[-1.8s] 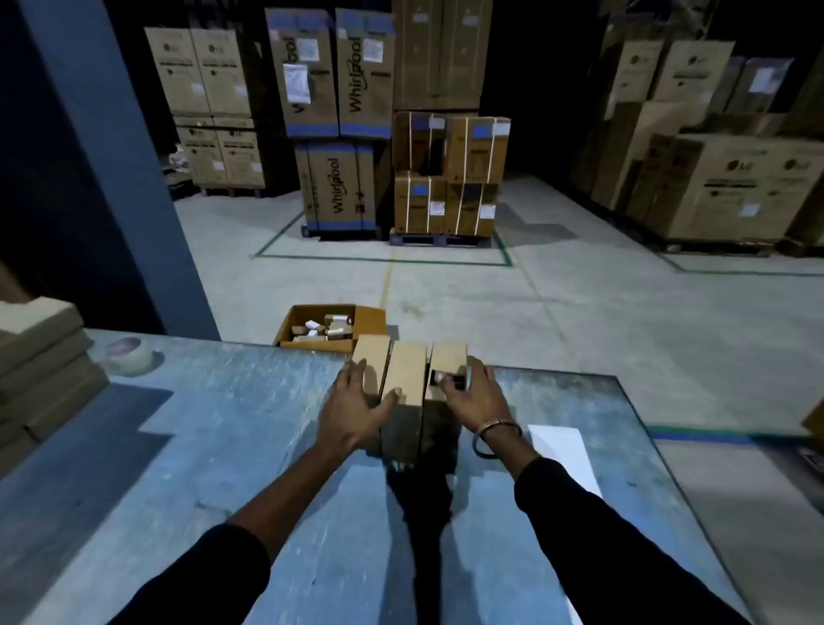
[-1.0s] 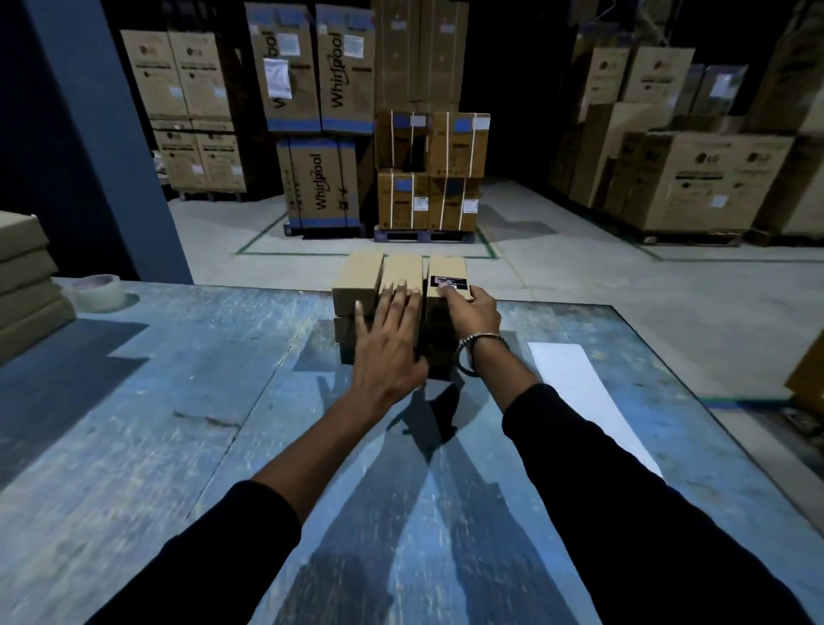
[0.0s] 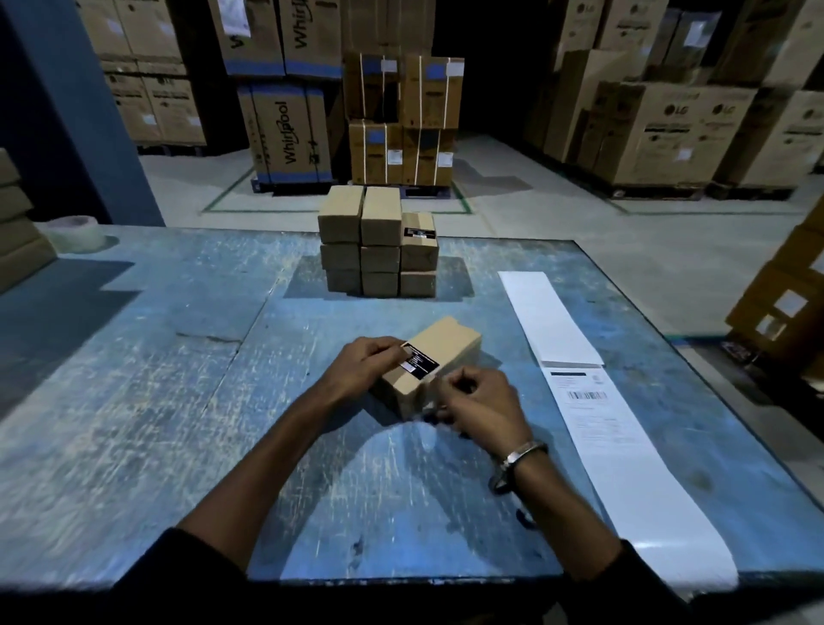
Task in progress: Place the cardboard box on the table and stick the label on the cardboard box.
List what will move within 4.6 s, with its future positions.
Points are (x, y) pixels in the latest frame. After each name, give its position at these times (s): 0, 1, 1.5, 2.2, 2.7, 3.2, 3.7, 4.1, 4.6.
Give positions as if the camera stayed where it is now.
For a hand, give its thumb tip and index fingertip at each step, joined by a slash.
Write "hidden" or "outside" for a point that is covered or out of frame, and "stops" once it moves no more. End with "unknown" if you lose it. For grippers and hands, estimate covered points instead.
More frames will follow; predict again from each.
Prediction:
small cardboard box with black sticker: (429, 363) (424, 381) (427, 380) (417, 413) (409, 416) stops
white printed shipping label: (595, 412) (595, 412) (595, 412) (595, 412) (595, 412) (595, 412) (595, 412) (595, 412) (668, 488)
long white label backing strip: (577, 376) (577, 376) (577, 376) (577, 376) (577, 376) (577, 376) (587, 409) (588, 418) (593, 419)
left hand: (405, 351)/(415, 362) (424, 382)/(420, 353) (421, 387)/(421, 350) (407, 453)/(398, 367) (524, 468)/(507, 426) (663, 608)/(647, 600) (664, 596)/(676, 606) (651, 576)/(656, 569) (652, 567)/(663, 563)
right hand: (431, 380)/(438, 391) (465, 338)/(495, 372) (457, 372)/(469, 333) (441, 447)/(442, 372) (517, 387)/(518, 372) (577, 418)/(580, 437) (620, 449)/(617, 446) (668, 563)/(651, 535) (658, 549)/(650, 539)

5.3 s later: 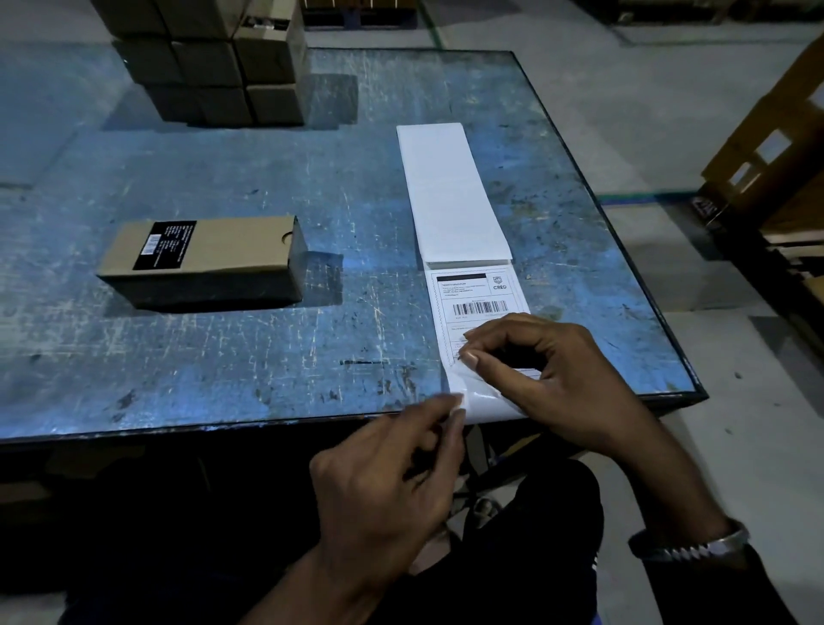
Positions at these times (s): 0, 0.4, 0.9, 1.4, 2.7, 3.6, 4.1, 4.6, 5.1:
white printed shipping label: (483, 318) (480, 319) (474, 320) (479, 314) (535, 286) (587, 212) (361, 94) (313, 160) (299, 167)
long white label backing strip: (467, 262) (470, 262) (464, 263) (459, 266) (459, 251) (467, 272) (411, 267) stops
left hand: (456, 418)/(453, 403) (467, 432)/(467, 401) (476, 384)/(470, 371) (482, 372)/(466, 371) (479, 368)/(435, 214) (481, 376)/(446, 208) (351, 233)/(335, 180) (159, 11)/(230, 121) (191, 72)/(201, 95)
right hand: (475, 358)/(472, 363) (480, 341)/(479, 352) (493, 307)/(495, 316) (505, 278)/(501, 286) (610, 239)/(601, 250) (661, 191)/(653, 192) (375, 29)/(366, 27) (262, 62)/(268, 75) (217, 148)/(235, 129)

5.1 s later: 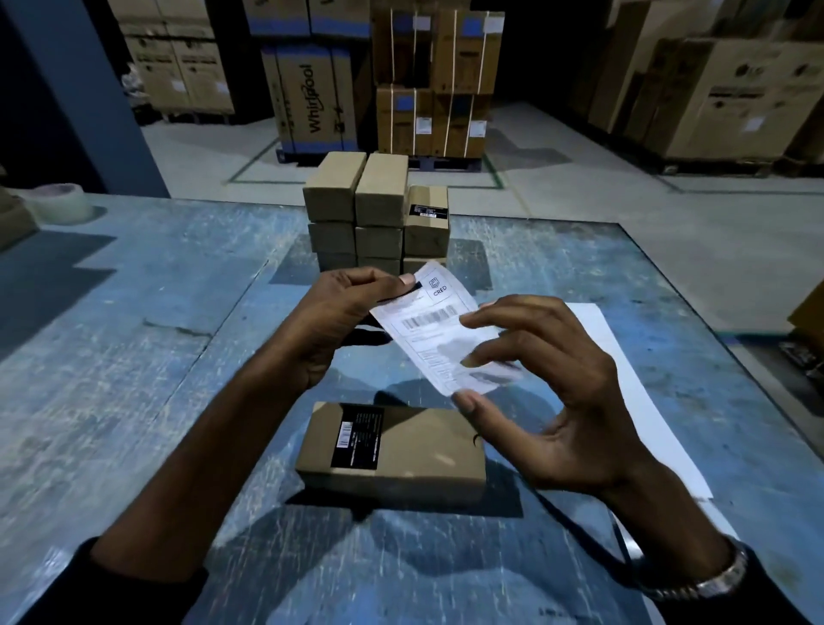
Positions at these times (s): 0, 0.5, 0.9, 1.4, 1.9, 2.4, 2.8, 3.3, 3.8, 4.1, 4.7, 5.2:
white printed shipping label: (443, 330) (441, 369) (447, 412) (472, 384) (462, 399) (445, 473) (448, 462) (436, 467) (436, 466) (436, 465) (437, 469) (434, 473)
left hand: (412, 282)/(414, 298) (422, 298)/(418, 324) (440, 327)/(432, 347) (467, 334)/(411, 239) (412, 454)/(378, 396) (398, 541)/(384, 496) (397, 537)/(393, 512) (384, 530)/(378, 500) (383, 523)/(374, 490) stops
right hand: (465, 379)/(475, 355) (483, 375)/(500, 359) (479, 373)/(494, 351) (510, 321)/(526, 292) (513, 323)/(522, 298) (486, 404)/(476, 383) (478, 390)/(475, 383) (455, 394)/(460, 390) (454, 398)/(461, 396) (454, 396)/(460, 393) (455, 398)/(458, 395) (456, 405)/(459, 402)

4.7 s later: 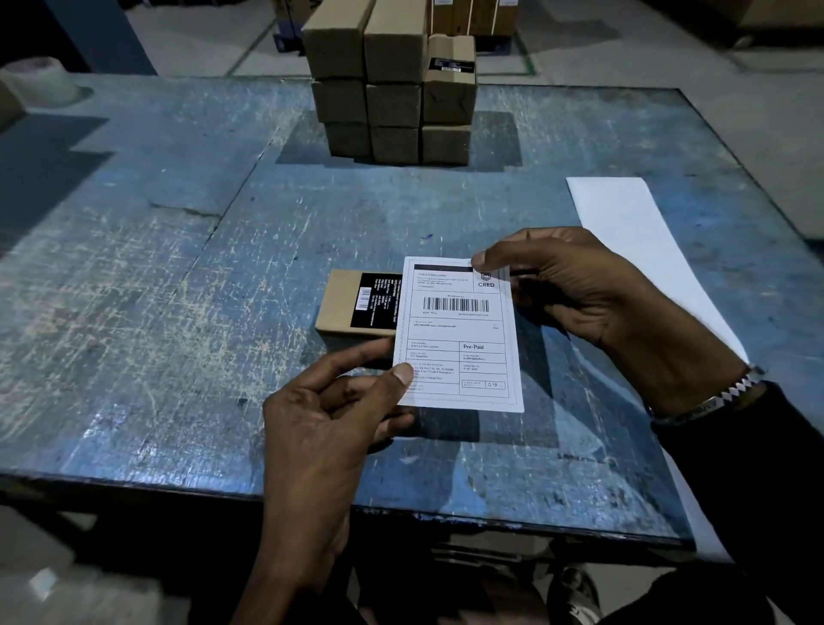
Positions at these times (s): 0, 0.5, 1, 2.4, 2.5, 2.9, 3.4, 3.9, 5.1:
small cardboard box with black sticker: (389, 314) (389, 314) (389, 314) (398, 332) (401, 329) (403, 336) stops
white printed shipping label: (458, 332) (455, 337) (456, 336) (479, 305) (453, 313) (450, 336) (466, 339) (454, 331) (450, 336)
left hand: (404, 372)/(394, 347) (408, 378)/(396, 351) (404, 372)/(393, 359) (394, 355)/(383, 305) (398, 357)/(382, 302) (406, 363)/(416, 307) (407, 362)/(412, 307) (406, 360)/(402, 308) (402, 360)/(403, 308)
right hand: (479, 267)/(481, 267) (479, 274)/(482, 270) (508, 206)/(497, 194) (371, 353)/(391, 268) (406, 358)/(425, 275) (443, 305)/(482, 232) (493, 304)/(534, 256) (432, 335)/(473, 260) (426, 310)/(476, 248)

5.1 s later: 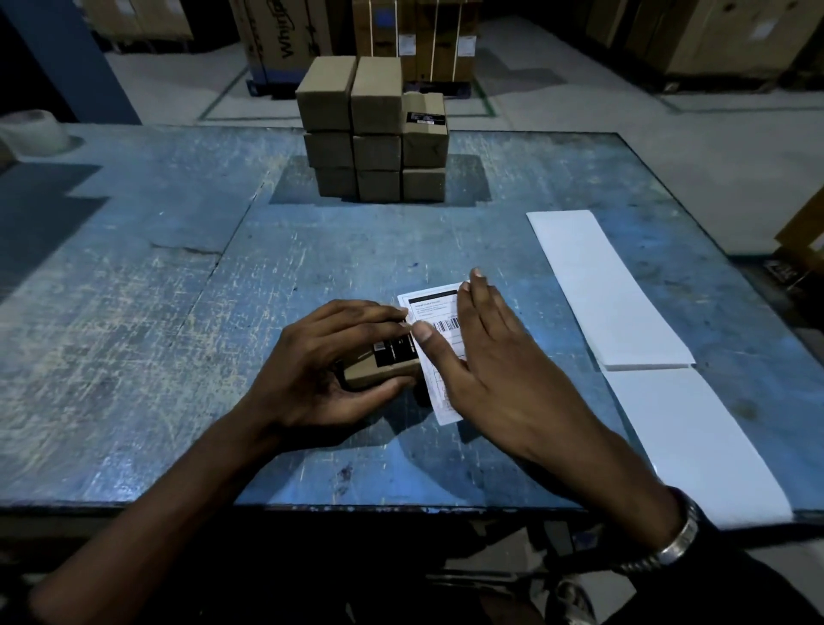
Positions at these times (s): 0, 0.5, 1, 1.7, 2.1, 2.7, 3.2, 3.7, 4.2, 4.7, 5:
small cardboard box with black sticker: (407, 350) (409, 349) (410, 349) (405, 347) (404, 344) (414, 301) (449, 192) (445, 203) (448, 217) (436, 232) (432, 230)
white printed shipping label: (444, 348) (465, 350) (460, 350) (464, 350) (460, 351) (469, 309) (482, 218) (480, 236) (485, 248) (469, 264) (466, 260)
left hand: (403, 372)/(402, 327) (406, 375)/(402, 328) (405, 374)/(401, 328) (402, 371)/(399, 328) (401, 374)/(393, 307) (392, 335)/(359, 252) (450, 187)/(395, 129) (446, 205)/(388, 143) (443, 204)/(395, 157) (424, 207)/(389, 173) (398, 201)/(378, 177)
right hand: (425, 325)/(461, 273) (506, 294)/(489, 287) (493, 305)/(485, 274) (509, 276)/(492, 239) (481, 341)/(471, 284) (474, 277)/(468, 243) (485, 198)/(498, 168) (468, 200)/(495, 182) (474, 216)/(493, 204) (495, 195)/(478, 194) (529, 161)/(483, 172)

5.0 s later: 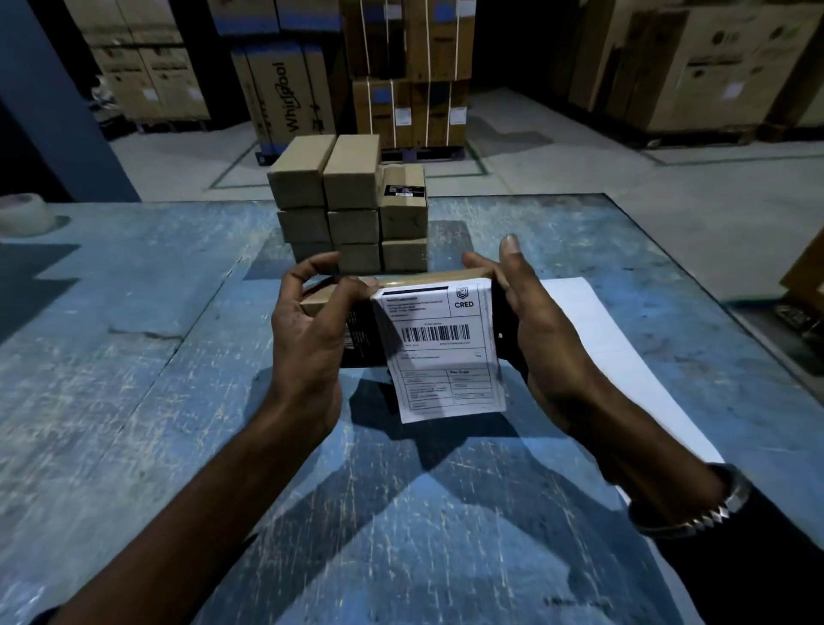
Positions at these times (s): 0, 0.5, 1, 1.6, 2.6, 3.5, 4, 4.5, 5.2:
white printed shipping label: (442, 349) (450, 351) (452, 348) (452, 350) (453, 351) (448, 335) (451, 332) (453, 335) (431, 321)
left hand: (363, 286)/(341, 260) (374, 286)/(346, 264) (380, 275)/(352, 263) (374, 281)/(359, 271) (410, 289)/(342, 254) (375, 265)/(384, 291) (374, 271)/(383, 299) (372, 272)/(379, 301) (352, 267)/(372, 297)
right hand: (503, 244)/(457, 251) (509, 247)/(453, 257) (497, 260)/(456, 261) (497, 256)/(456, 274) (472, 278)/(464, 253) (501, 238)/(455, 229) (507, 237)/(457, 237) (501, 252)/(461, 245) (469, 271)/(453, 234)

